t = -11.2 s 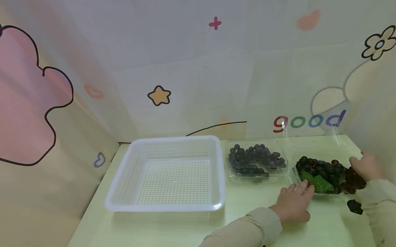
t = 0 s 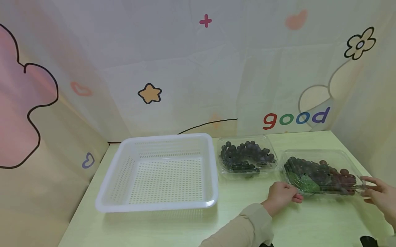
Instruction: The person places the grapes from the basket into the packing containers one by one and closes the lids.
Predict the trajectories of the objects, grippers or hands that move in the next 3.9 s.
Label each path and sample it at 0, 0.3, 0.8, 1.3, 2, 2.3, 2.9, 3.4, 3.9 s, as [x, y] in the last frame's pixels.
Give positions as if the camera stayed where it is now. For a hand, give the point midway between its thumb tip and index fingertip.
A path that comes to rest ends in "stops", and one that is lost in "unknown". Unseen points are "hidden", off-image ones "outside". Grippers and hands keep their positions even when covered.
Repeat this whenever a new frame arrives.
right hand: [352, 178] [351, 177] [351, 177] [352, 177] [353, 178] [353, 178] [352, 175] [354, 174] [357, 169]

